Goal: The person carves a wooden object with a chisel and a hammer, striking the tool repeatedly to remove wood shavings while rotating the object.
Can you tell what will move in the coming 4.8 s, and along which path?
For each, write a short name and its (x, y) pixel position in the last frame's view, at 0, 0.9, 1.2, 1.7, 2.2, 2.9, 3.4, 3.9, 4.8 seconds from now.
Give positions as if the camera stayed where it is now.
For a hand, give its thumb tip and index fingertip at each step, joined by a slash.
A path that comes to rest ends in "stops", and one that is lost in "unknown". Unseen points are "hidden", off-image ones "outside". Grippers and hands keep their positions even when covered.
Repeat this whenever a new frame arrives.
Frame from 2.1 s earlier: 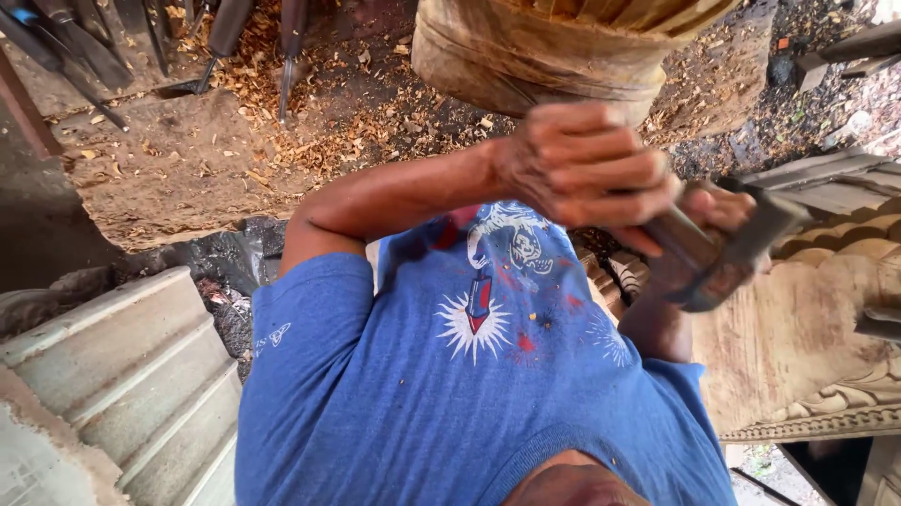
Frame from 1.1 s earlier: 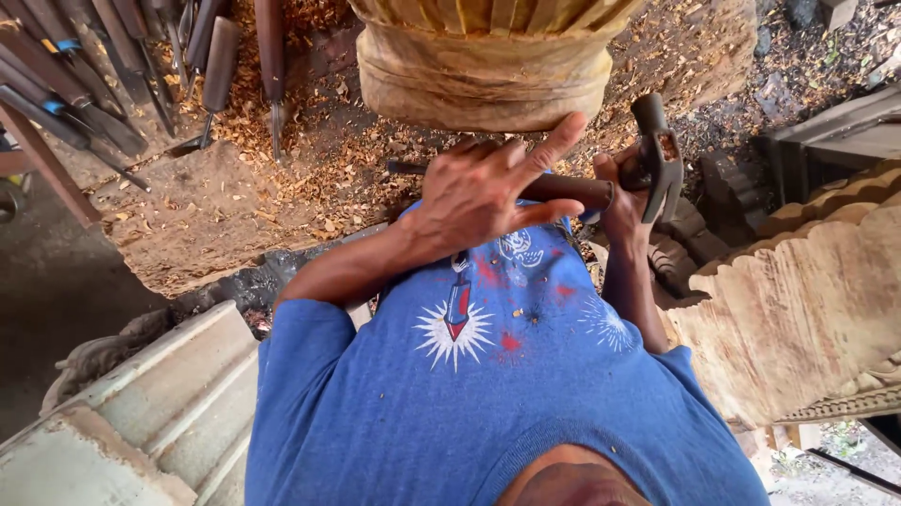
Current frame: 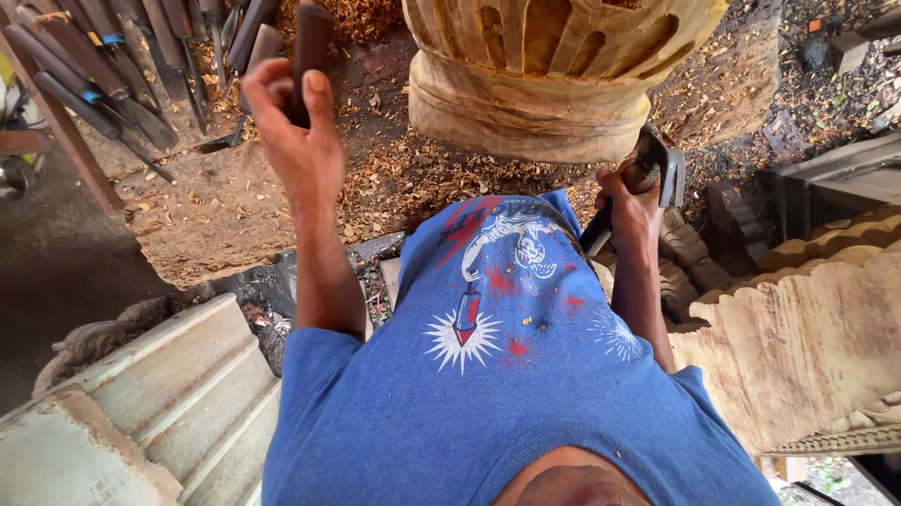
claw hammer: (648, 171) (665, 170) (694, 161) (845, 222) (874, 277) (893, 308) outside (884, 244) outside
dark-handled straight chisel: (310, 63) (376, 62) stops
chisel with gray-brown handle and bent blade: (260, 59) (272, 57) (240, 24) (719, 197) (735, 173) (747, 195) (769, 171) (759, 157) (750, 179)
left hand: (318, 75)/(289, 65) (286, 71)/(256, 55) (266, 40)/(231, 2) (758, 261)/(779, 193) (766, 210)/(799, 158) (781, 231)/(829, 203) (821, 238)/(839, 151) (823, 218)/(832, 136) (800, 243)/(816, 157)
right hand: (601, 172)/(615, 179) (616, 168)/(635, 169) (642, 158)/(665, 160) (761, 224)/(799, 203) (822, 232)/(845, 245) (828, 235)/(882, 243) (885, 246)/(882, 255) (884, 238)/(893, 236) outside

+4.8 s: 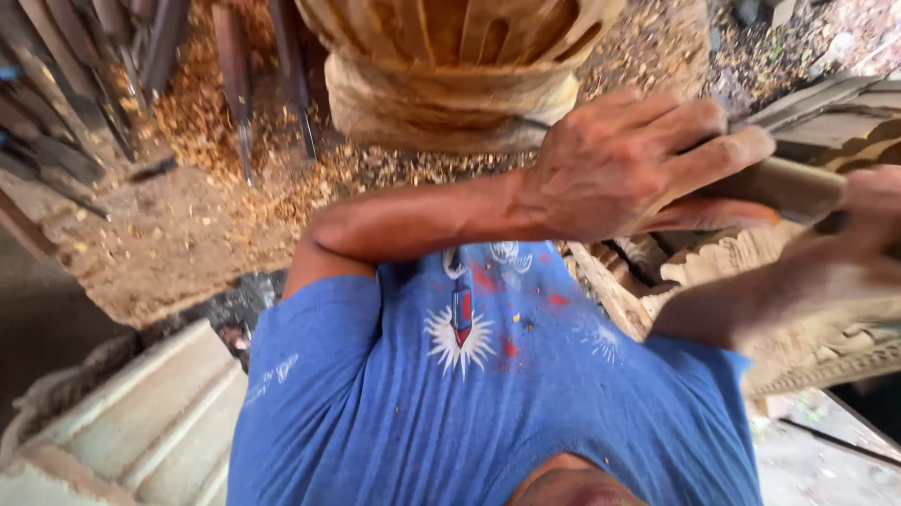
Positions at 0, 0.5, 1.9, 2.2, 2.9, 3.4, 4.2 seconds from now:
claw hammer: (887, 239) (882, 251) (848, 265) (728, 211) (647, 66) (665, 33) (687, 22)
chisel with gray-brown handle and bent blade: (697, 166) (682, 176) (655, 197) (578, 278) (316, 109) (343, 121) (340, 147)
carved wooden vase-shaped piece: (453, 53) (453, 53) (453, 53) (453, 53) (463, 56) (467, 46) (398, 67)
left hand: (757, 226)/(762, 136) (745, 239)/(747, 147) (699, 253)/(704, 169) (623, 333)/(621, 257) (352, 119)/(339, 103) (384, 127)/(358, 114) (380, 150)/(352, 123)
right hand: outside/(888, 169) outside/(896, 179) (810, 183)/(827, 198) (666, 175)/(690, 182) (589, 72)/(593, 25) (606, 46)/(612, 12) (635, 19)/(638, 18)

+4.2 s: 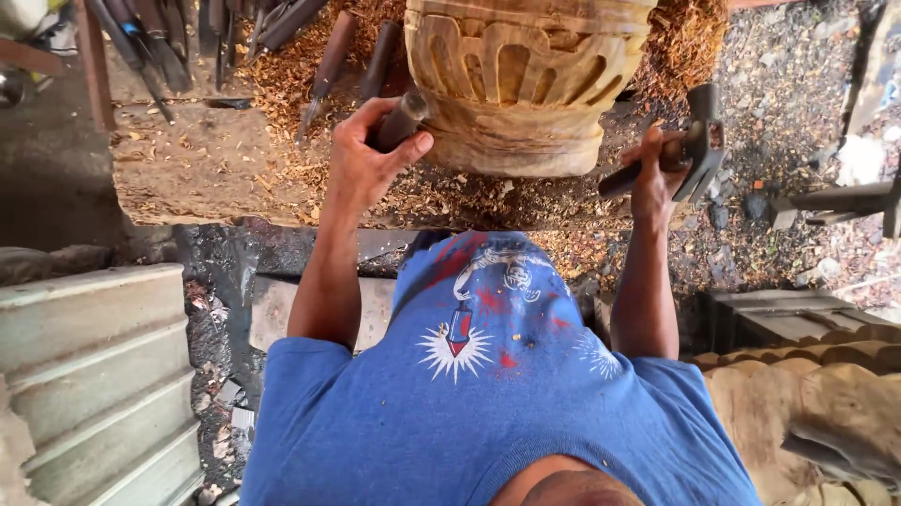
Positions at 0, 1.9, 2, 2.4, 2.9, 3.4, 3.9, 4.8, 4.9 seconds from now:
claw hammer: (693, 148) (816, 262) (809, 263) (781, 267) (838, 277) (819, 262) (825, 300) (852, 286) (826, 287)
chisel with gray-brown handle and bent blade: (397, 126) (634, 169) (642, 162) (638, 161) (633, 158) (637, 169) (614, 177) (607, 177) (603, 184)
left hand: (430, 139)/(413, 114) (693, 214)/(683, 139) (689, 217)/(681, 142) (688, 218)/(683, 139) (677, 211)/(673, 136) (674, 225)/(670, 148) (661, 230)/(662, 153) (652, 237)/(643, 157) (646, 242)/(645, 164)
right hand: (655, 130)/(657, 133) (747, 226)/(812, 229) unknown

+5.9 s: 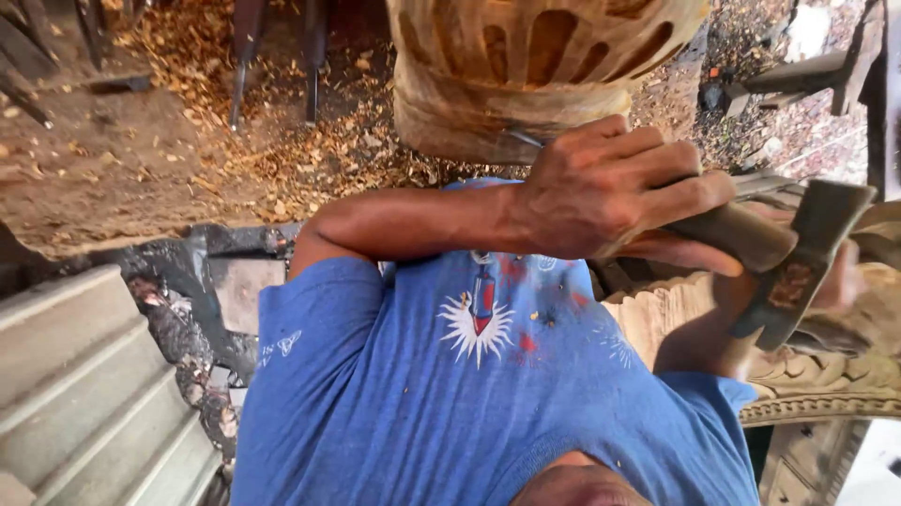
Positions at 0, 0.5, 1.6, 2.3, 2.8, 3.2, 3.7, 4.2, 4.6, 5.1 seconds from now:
claw hammer: (797, 274) (858, 258) (799, 276) (834, 278) (712, 180) (664, 100) (682, 69) (718, 106) (708, 102) (800, 164)
chisel with gray-brown handle and bent blade: (662, 204) (661, 201) (642, 210) (645, 224) (543, 271) (353, 79) (378, 124) (627, 188) (640, 170) (622, 182)
carved wooden vase-shaped piece: (532, 63) (532, 63) (532, 63) (532, 63) (532, 63) (540, 71) (520, 73) (521, 67) (510, 66) (505, 69)
left hand: (712, 279)/(723, 192) (709, 281)/(718, 191) (693, 287)/(697, 201) (690, 300)/(695, 217) (586, 324)/(574, 246) (401, 94)/(367, 56) (426, 129)/(382, 87) (685, 251)/(691, 179) (704, 233)/(695, 147) (692, 251)/(673, 169)
right hand: (833, 251)/(834, 250) (878, 248)/(881, 251) (816, 235)/(832, 242) (788, 233)/(812, 243) (638, 163)/(663, 153) (595, 112)/(617, 73) (605, 87)/(620, 55) (638, 104)/(654, 64) (649, 121)/(643, 71) (744, 175)/(733, 130)

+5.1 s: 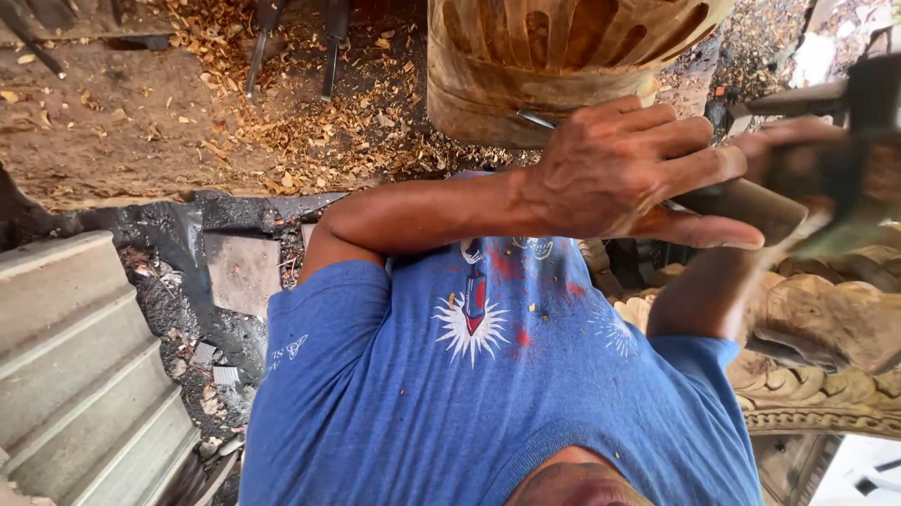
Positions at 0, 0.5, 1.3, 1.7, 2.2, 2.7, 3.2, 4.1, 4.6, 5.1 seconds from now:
claw hammer: (852, 166) (844, 248) (876, 296) (862, 243) (892, 248) (856, 288) (825, 293) (811, 272) (786, 272) (784, 282)
chisel with gray-brown handle and bent blade: (669, 176) (685, 193) (666, 191) (670, 195) (667, 187) (654, 186) (646, 187) (634, 193) (637, 208) (620, 208)
left hand: (740, 251)/(726, 164) (739, 270)/(736, 179) (726, 274)/(718, 178) (728, 276)/(717, 185) (730, 273)/(718, 177) (716, 274)/(705, 179) (709, 279)/(688, 185) (700, 282)/(679, 186) (688, 296)/(659, 202) (674, 285)/(650, 208)
right hand: (791, 176)/(779, 129) (870, 234)/(850, 234) (869, 236)/(858, 242) (876, 234)/(865, 244) (882, 237)/(873, 251) (853, 241)/(850, 257) (846, 236)/(844, 258) (821, 227)/(826, 258) (805, 211)/(815, 245) (760, 220)/(780, 235)

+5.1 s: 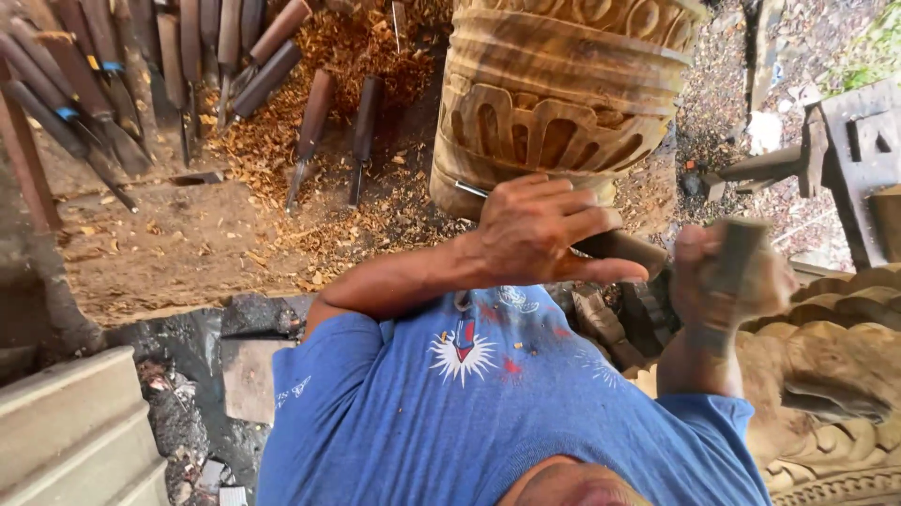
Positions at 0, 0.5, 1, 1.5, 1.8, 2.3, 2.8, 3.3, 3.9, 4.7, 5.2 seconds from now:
claw hammer: (725, 281) (692, 279) (750, 287) (816, 342) (806, 355) (718, 312) (811, 292) (731, 288) (754, 277) (770, 290) (778, 296)
chisel with gray-brown handle and bent blade: (577, 235) (568, 240) (602, 256) (578, 245) (582, 246) (576, 248) (569, 243) (556, 232) (582, 274) (599, 237) (594, 237)
left hand: (630, 287)/(600, 233) (629, 297)/(602, 243) (651, 319)/(626, 253) (629, 314)/(601, 246) (630, 318)/(600, 249) (622, 316)/(593, 250) (621, 310)/(592, 241) (609, 299)/(581, 233) (613, 334)/(604, 273) (648, 296)/(635, 235) (636, 299)/(617, 232)
right hand: (690, 235)/(711, 246) (664, 226)/(688, 239) (673, 238)/(698, 245) (759, 277)/(775, 279) (735, 301)/(756, 300) (702, 314)/(702, 298) (689, 276)/(712, 253) (709, 296)/(734, 260) (682, 241)/(688, 233) (815, 326)/(812, 325) (755, 283)/(759, 286)

